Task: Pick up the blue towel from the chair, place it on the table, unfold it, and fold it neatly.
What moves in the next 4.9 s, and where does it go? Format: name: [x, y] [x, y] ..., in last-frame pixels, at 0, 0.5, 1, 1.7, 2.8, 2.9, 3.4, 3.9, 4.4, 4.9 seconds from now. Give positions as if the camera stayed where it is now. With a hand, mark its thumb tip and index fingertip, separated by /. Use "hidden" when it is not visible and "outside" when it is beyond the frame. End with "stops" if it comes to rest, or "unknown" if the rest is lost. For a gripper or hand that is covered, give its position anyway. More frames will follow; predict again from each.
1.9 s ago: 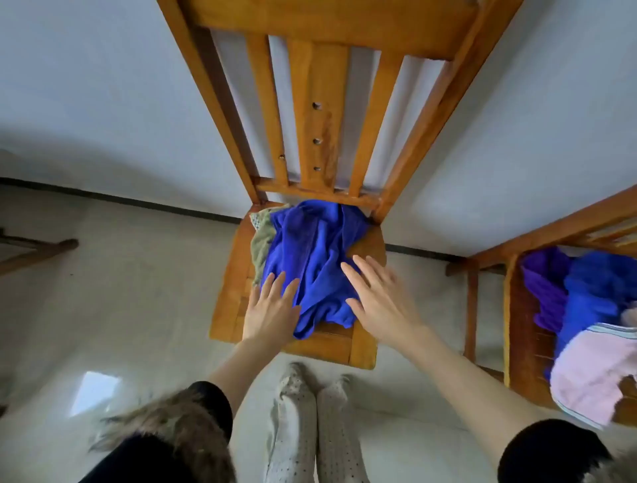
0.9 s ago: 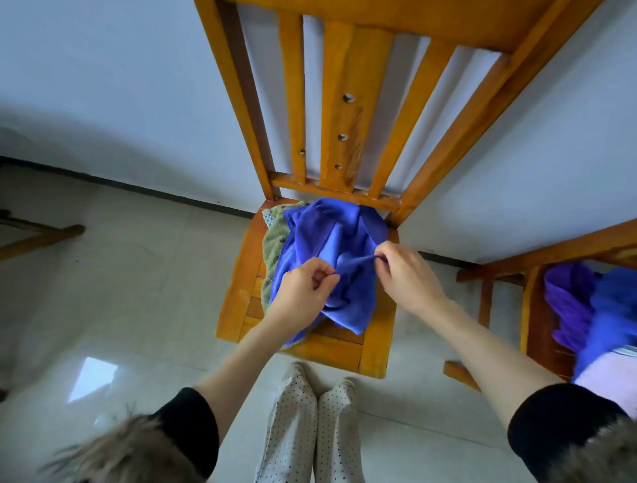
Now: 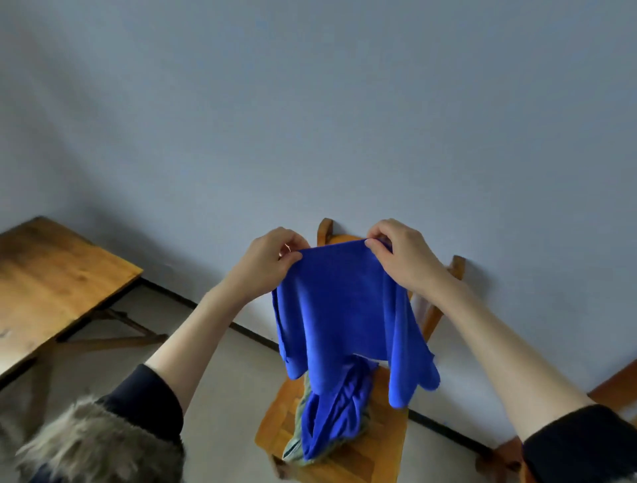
blue towel: [348, 311] [95, 338] outside outside outside outside outside outside outside outside
left hand: [296, 252]/[308, 252] [10, 292]/[10, 297] outside outside outside outside outside outside outside outside
right hand: [367, 238]/[366, 243] [97, 229]/[101, 236] outside outside outside outside outside outside outside outside

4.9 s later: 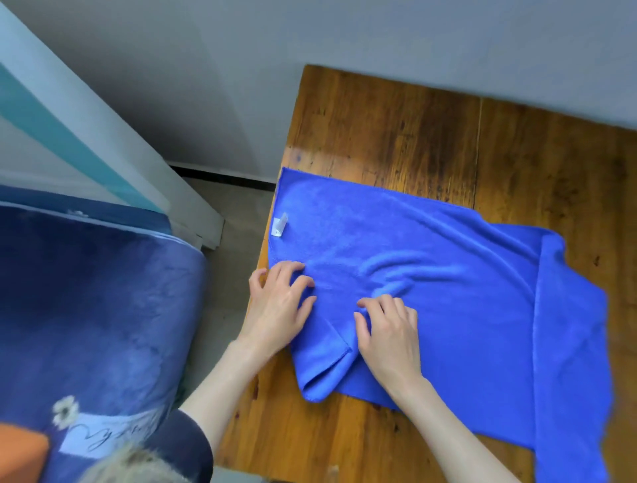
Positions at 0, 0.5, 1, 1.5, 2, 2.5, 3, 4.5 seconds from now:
blue towel: [438, 311] [434, 312] [422, 310] [425, 309] [427, 311] [429, 312] [477, 315] [485, 321]
left hand: [308, 300]/[305, 292] [265, 286]/[263, 295] [242, 312]/[242, 293] [323, 329]/[319, 275] [426, 328]/[432, 284] [538, 324]/[543, 281] [541, 325]/[537, 282] [555, 328]/[555, 321]
right hand: [359, 324]/[363, 309] [321, 363]/[341, 318] [292, 359]/[288, 346] [427, 337]/[452, 304] [525, 342]/[543, 315] [596, 336]/[602, 336] outside outside/[631, 334]

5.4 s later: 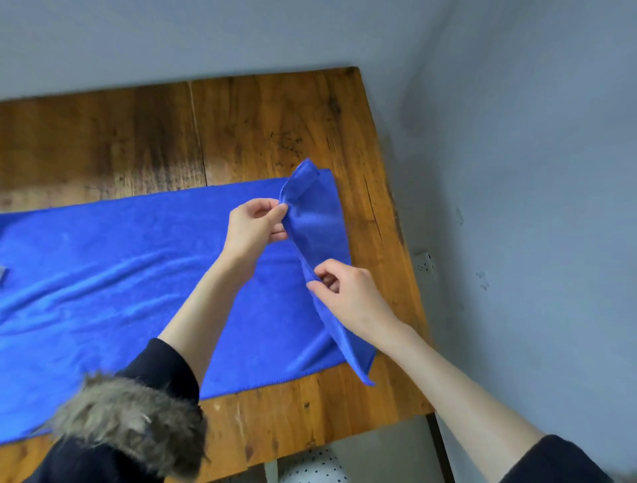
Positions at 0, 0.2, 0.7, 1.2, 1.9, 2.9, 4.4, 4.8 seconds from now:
blue towel: [189, 297] [172, 298] [172, 297] [171, 296] [84, 323] [143, 304] [249, 281] [248, 320]
left hand: [285, 206]/[287, 211] [222, 198]/[228, 202] [224, 306]/[214, 314] [217, 331]/[216, 338] [33, 373]/[22, 379] [77, 352]/[77, 329] [223, 347]/[205, 282] [198, 351]/[195, 312]
right hand: [309, 281]/[314, 284] [239, 285]/[235, 288] [275, 265]/[276, 237] [199, 230]/[223, 213] [45, 189]/[62, 198] [179, 278]/[184, 242] [287, 337]/[306, 278] [297, 341]/[318, 322]

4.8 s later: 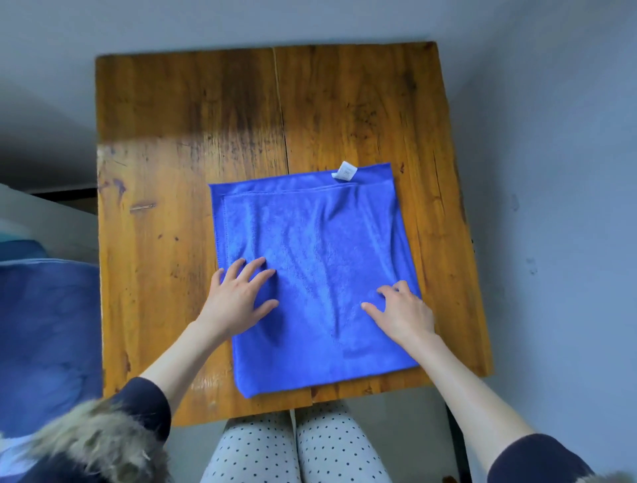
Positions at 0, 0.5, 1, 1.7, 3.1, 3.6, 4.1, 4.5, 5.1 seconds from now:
blue towel: [317, 279] [324, 277] [322, 279] [322, 276] [147, 151] [122, 246] [101, 190] [115, 167] [157, 8]
left hand: [277, 299]/[273, 266] [237, 202]/[239, 188] [236, 199]/[234, 202] [215, 188]/[215, 190] outside outside outside outside outside
right hand: [364, 300]/[380, 286] [377, 186]/[378, 174] [381, 186]/[390, 183] [388, 166]/[391, 166] [484, 34]/[501, 20] outside outside outside outside

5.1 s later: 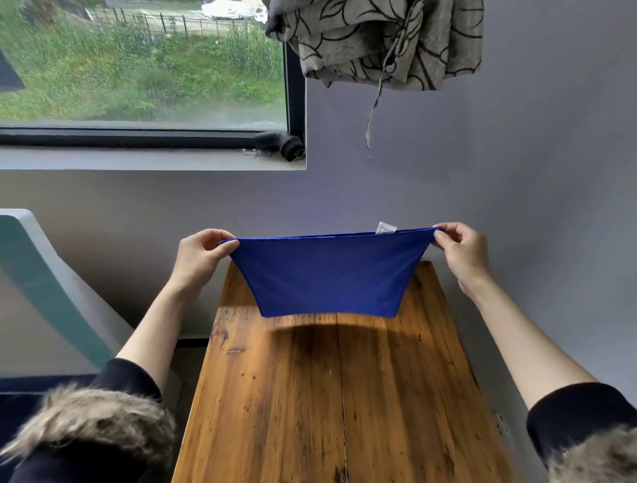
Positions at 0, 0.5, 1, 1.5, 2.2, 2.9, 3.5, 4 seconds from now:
blue towel: [331, 274] [335, 374] [341, 411] [340, 395] [339, 395] [339, 401] stops
left hand: [237, 242]/[236, 240] [250, 392]/[249, 394] [260, 393]/[259, 396] [267, 357]/[270, 358] [266, 360]/[266, 347] [303, 395]/[301, 370] [259, 404]/[257, 390] [265, 402]/[260, 403]
right hand: [437, 233]/[432, 228] [437, 376]/[431, 372] [433, 398]/[428, 396] [417, 364]/[414, 362] [408, 353]/[412, 349] [384, 384]/[389, 364] [341, 417]/[344, 393] [319, 417]/[324, 395]

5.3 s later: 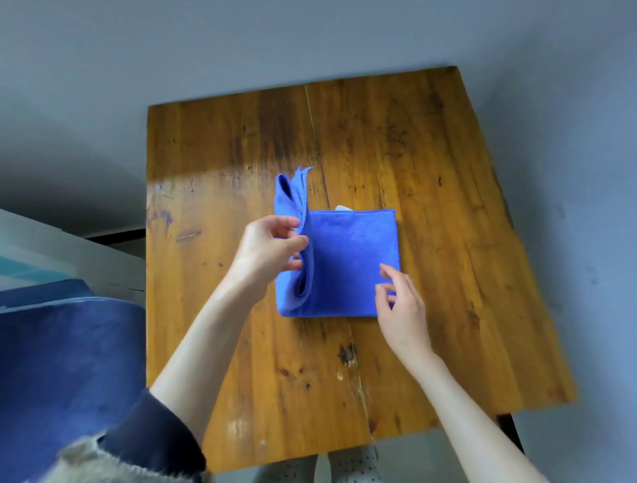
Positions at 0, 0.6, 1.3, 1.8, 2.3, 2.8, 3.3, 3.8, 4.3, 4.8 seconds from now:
blue towel: [333, 259] [348, 263] [346, 263] [348, 264] [349, 264] [349, 264] [349, 264] [348, 264] [347, 269] [343, 299]
left hand: [301, 240]/[301, 225] [382, 258]/[378, 245] [338, 273]/[319, 246] [351, 278]/[334, 251] [343, 254]/[336, 223] [341, 266]/[336, 236] [333, 287]/[334, 257] [310, 253]/[293, 249] [310, 260]/[298, 255] [299, 301]/[295, 294]
right hand: [379, 285]/[378, 264] [409, 287]/[396, 287] [389, 250]/[394, 256] [397, 250]/[399, 247] [368, 249]/[374, 220] [370, 257]/[378, 227] [369, 279]/[376, 250] [386, 254]/[392, 262] [380, 262]/[391, 267] [381, 286]/[379, 275]

